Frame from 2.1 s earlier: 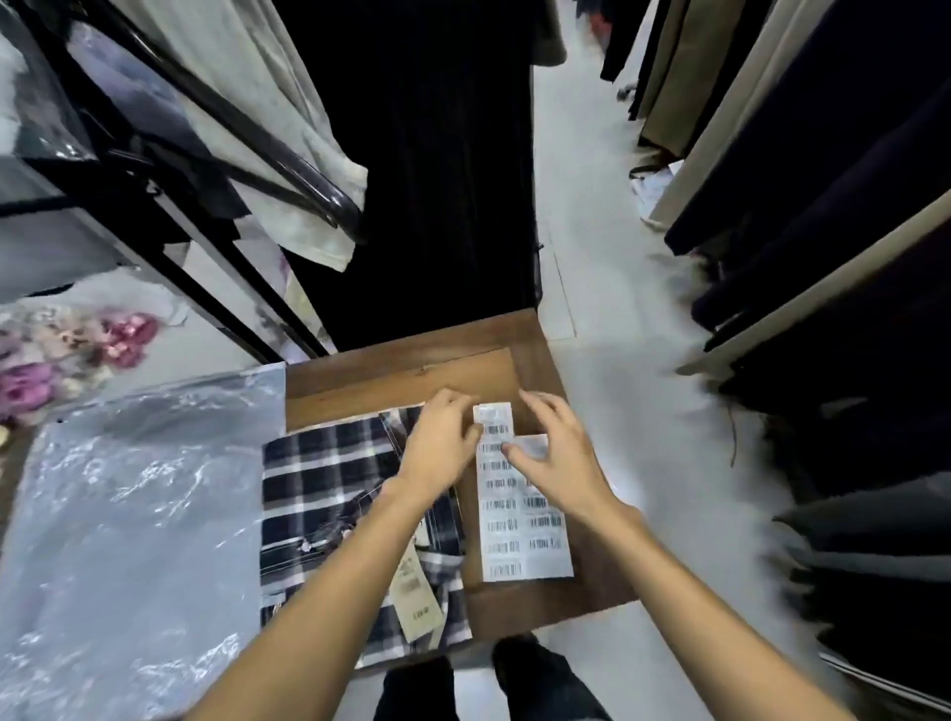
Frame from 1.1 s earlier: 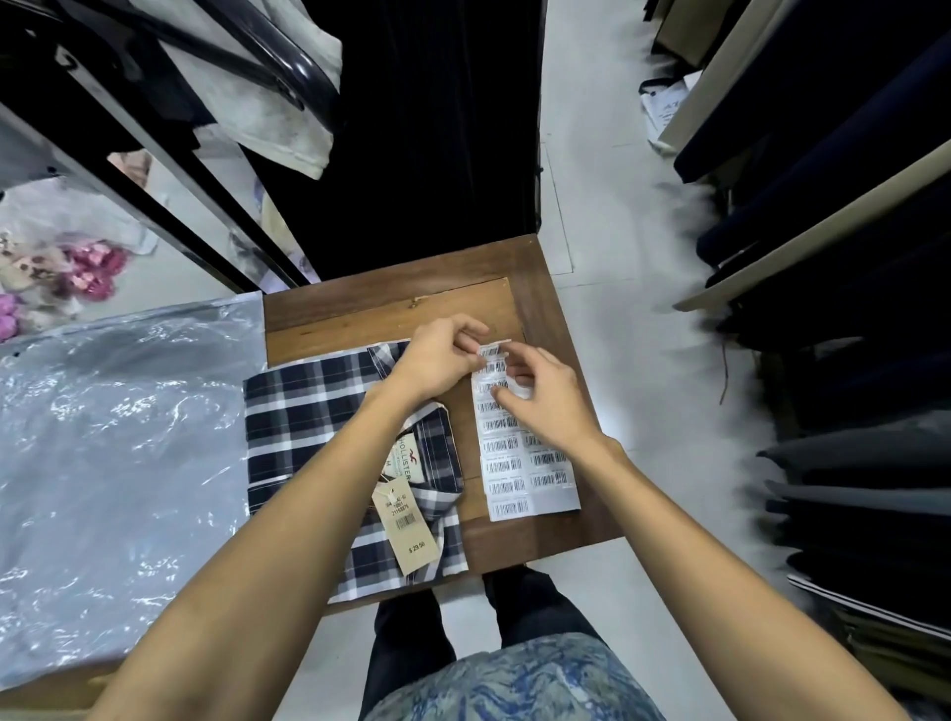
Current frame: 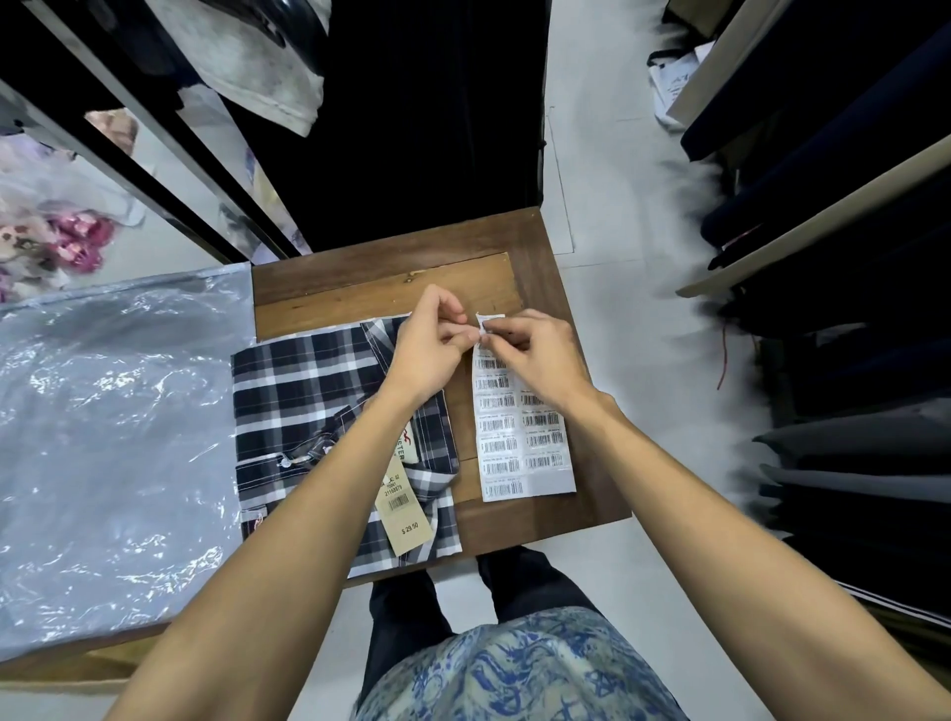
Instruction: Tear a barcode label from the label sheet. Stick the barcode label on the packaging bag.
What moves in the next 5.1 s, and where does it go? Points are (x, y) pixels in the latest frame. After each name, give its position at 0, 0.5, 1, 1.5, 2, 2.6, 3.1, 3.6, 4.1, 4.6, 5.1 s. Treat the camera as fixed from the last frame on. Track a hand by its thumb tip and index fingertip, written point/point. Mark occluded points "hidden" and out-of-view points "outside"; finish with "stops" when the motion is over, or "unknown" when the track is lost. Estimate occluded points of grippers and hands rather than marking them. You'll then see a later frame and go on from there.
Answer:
small white barcode label: (490, 321) (483, 326) (479, 326) (475, 326) (482, 324) (486, 321) (514, 310) (524, 281) (469, 320) (414, 323) (230, 333)
white barcode label sheet: (520, 416) (518, 420) (517, 420) (517, 419) (519, 419) (522, 422) (529, 415) (534, 412) (532, 398) stops
left hand: (474, 334)/(459, 317) (462, 329)/(455, 324) (458, 331)/(452, 325) (453, 335)/(452, 324) (451, 343)/(465, 332) (466, 342)/(470, 324) (478, 345)/(467, 323) (480, 338)/(468, 318) (465, 309)/(467, 331) (386, 329)/(391, 329) (215, 341)/(216, 341)
right hand: (484, 337)/(485, 326) (487, 332)/(483, 333) (488, 330)/(480, 334) (483, 333)/(480, 335) (496, 320)/(493, 326) (503, 318)/(499, 324) (536, 307)/(527, 311) (542, 289)/(533, 287) (484, 313)/(484, 327) (426, 351)/(432, 355) (257, 335)/(258, 335)

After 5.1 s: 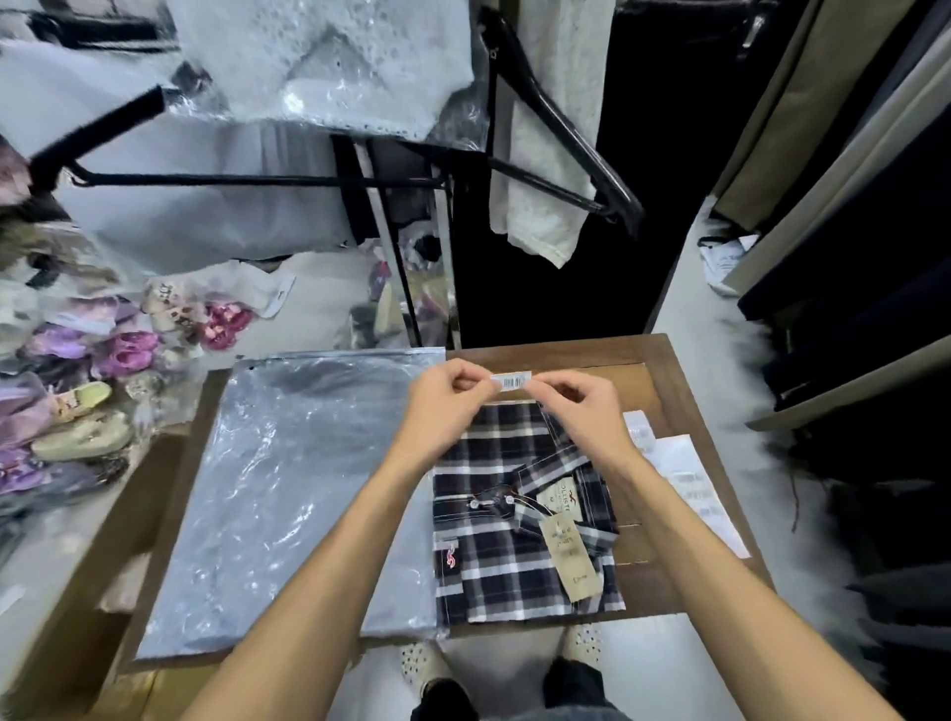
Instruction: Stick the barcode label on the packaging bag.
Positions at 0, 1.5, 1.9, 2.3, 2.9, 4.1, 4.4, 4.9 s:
small white barcode label: (511, 381) (205, 357) (177, 326) (240, 362) (249, 434) (247, 415) stops
left hand: (496, 385)/(495, 386) (163, 362)/(113, 369) (143, 337)/(84, 333) (216, 369)/(180, 367) (226, 438)/(195, 438) (226, 417)/(201, 421) stops
right hand: (527, 384)/(525, 385) (228, 359)/(221, 363) (201, 334)/(193, 337) (253, 370)/(250, 375) (262, 427)/(260, 433) (255, 405)/(254, 422) stops

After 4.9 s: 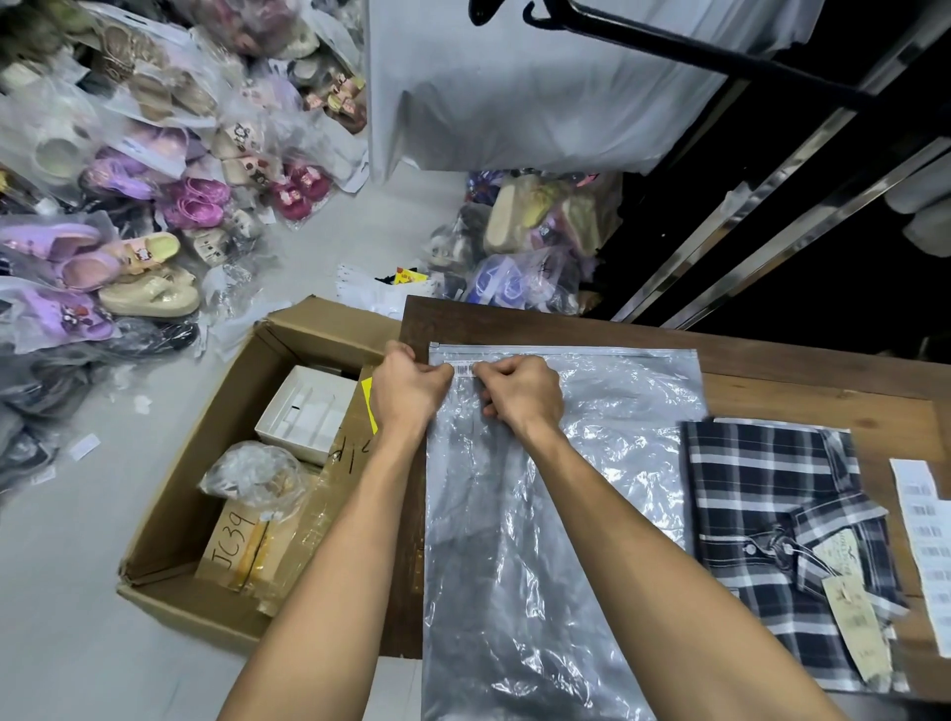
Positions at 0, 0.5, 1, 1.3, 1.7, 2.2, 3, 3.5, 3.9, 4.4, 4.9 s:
left hand: (448, 365)/(416, 362) (442, 368)/(417, 364) (444, 372)/(416, 374) (443, 371)/(414, 371) (439, 372)/(412, 367) (444, 373)/(447, 356) (444, 373)/(444, 354) (444, 373)/(446, 355) stops
right hand: (481, 361)/(480, 388) (499, 367)/(508, 390) (452, 349)/(477, 388) (445, 349)/(474, 386) (472, 351)/(500, 383) (470, 354)/(495, 380) (446, 362)/(479, 362) (486, 368)/(515, 369) (443, 373)/(481, 372) (457, 377)/(493, 374) (500, 378)/(532, 376)

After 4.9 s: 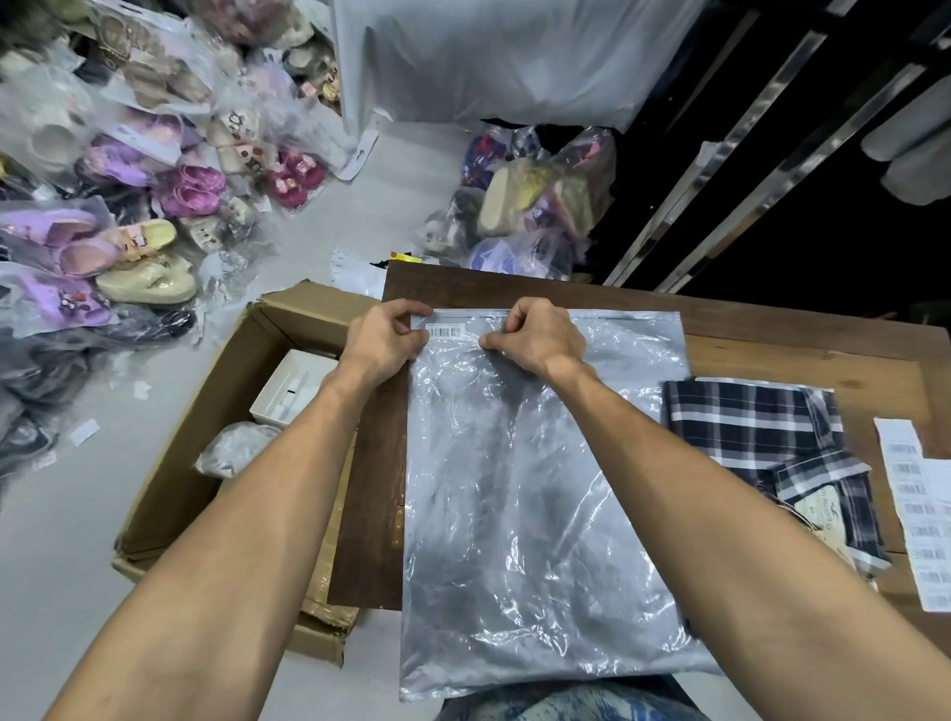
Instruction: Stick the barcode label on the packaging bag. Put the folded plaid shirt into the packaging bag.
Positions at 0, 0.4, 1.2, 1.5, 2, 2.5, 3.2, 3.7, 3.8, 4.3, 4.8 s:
clear grey plastic packaging bag: (551, 488) (548, 487) (552, 481) (553, 485) (489, 466) (467, 449) (447, 446) (443, 455) (443, 455) (447, 453) (456, 459)
folded plaid shirt: (771, 495) (771, 495) (803, 539) (805, 539) (805, 530) (790, 528) (792, 525) (763, 509) (774, 512) (803, 523) (803, 530)
left hand: (428, 337)/(433, 320) (428, 330)/(440, 316) (648, 438)/(619, 393) (638, 444)/(617, 389) (561, 462)/(588, 417) (567, 464)/(545, 436) (622, 465)/(584, 469) (607, 473)/(590, 478) (597, 469)/(586, 468) (595, 462)/(581, 463) (583, 462)/(580, 462)
right hand: (480, 338)/(511, 336) (556, 349)/(558, 344) (715, 492)/(711, 459) (723, 501)/(712, 455) (734, 504)/(720, 465) (722, 504)/(717, 462) (700, 537)/(668, 513) (714, 418)/(710, 413) (726, 416)/(719, 399) (699, 534)/(649, 486) (673, 502)/(670, 494)

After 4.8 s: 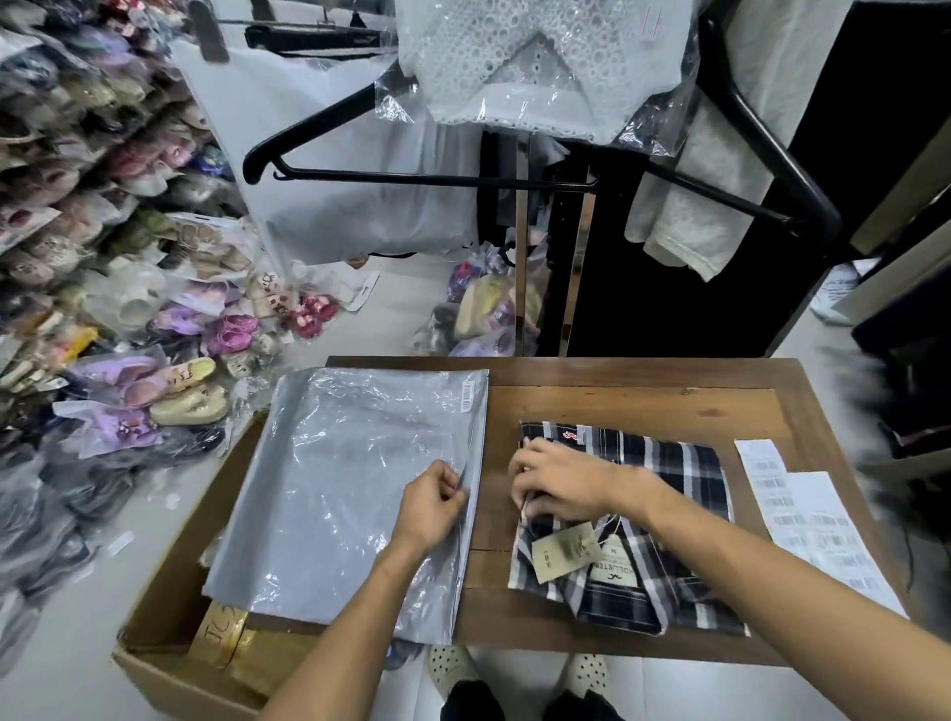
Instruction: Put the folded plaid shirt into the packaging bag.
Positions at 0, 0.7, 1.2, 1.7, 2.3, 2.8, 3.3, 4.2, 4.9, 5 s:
clear grey plastic packaging bag: (357, 497) (370, 489) (378, 483) (380, 475) (392, 484) (387, 504) (389, 495) (381, 495) (392, 492) (389, 491)
folded plaid shirt: (627, 528) (606, 516) (601, 517) (600, 517) (599, 524) (584, 540) (582, 541) (571, 526) (536, 518) (519, 511)
left hand: (463, 493)/(455, 492) (472, 477)/(462, 475) (475, 465)/(463, 462) (469, 449)/(455, 452) (486, 467)/(478, 471) (493, 477)/(489, 481) (494, 482)/(492, 484) (495, 483)/(484, 482) (515, 490)/(508, 496) (516, 493)/(508, 497)
right hand: (522, 514)/(524, 510) (511, 471)/(514, 468) (495, 480)/(493, 473) (499, 474)/(489, 448) (568, 444)/(571, 443) (536, 457)/(539, 446) (558, 452)/(569, 438) (642, 484)/(637, 455) (588, 507)/(592, 489) (575, 499)/(576, 483)

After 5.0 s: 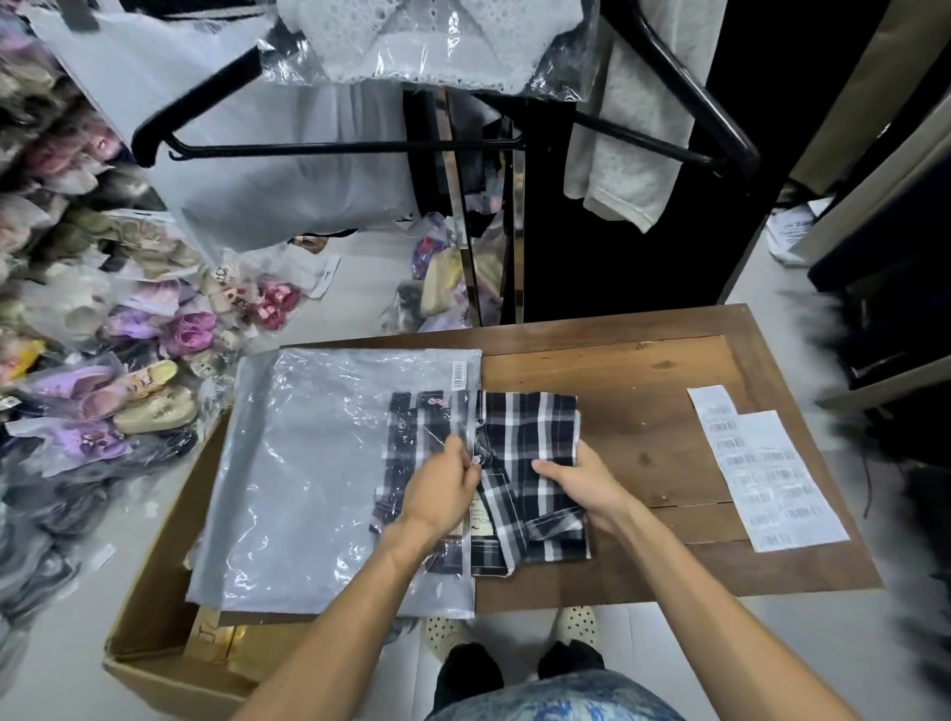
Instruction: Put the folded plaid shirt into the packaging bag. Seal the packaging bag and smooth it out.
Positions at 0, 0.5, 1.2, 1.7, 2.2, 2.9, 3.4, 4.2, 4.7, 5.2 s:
clear grey plastic packaging bag: (346, 476) (354, 479) (356, 482) (357, 481) (356, 483) (351, 484) (382, 479) (390, 472) stops
folded plaid shirt: (481, 480) (466, 484) (433, 486) (401, 491) (370, 487) (344, 483) (372, 485) (383, 477) stops
left hand: (475, 464)/(468, 468) (486, 463)/(484, 468) (492, 463)/(488, 471) (489, 464)/(485, 468) (490, 471)/(483, 470) (483, 474)/(469, 484) (527, 441)/(512, 455) (474, 404)/(474, 399) (501, 367)/(493, 349) (497, 368)/(498, 335)
right hand: (535, 463)/(535, 448) (552, 444)/(537, 438) (574, 411)/(545, 428) (553, 421)/(512, 450) (535, 434)/(473, 470) (522, 425)/(450, 449) (583, 421)/(524, 441) (538, 510)/(552, 499) (520, 422)/(526, 408) (502, 331)/(506, 340)

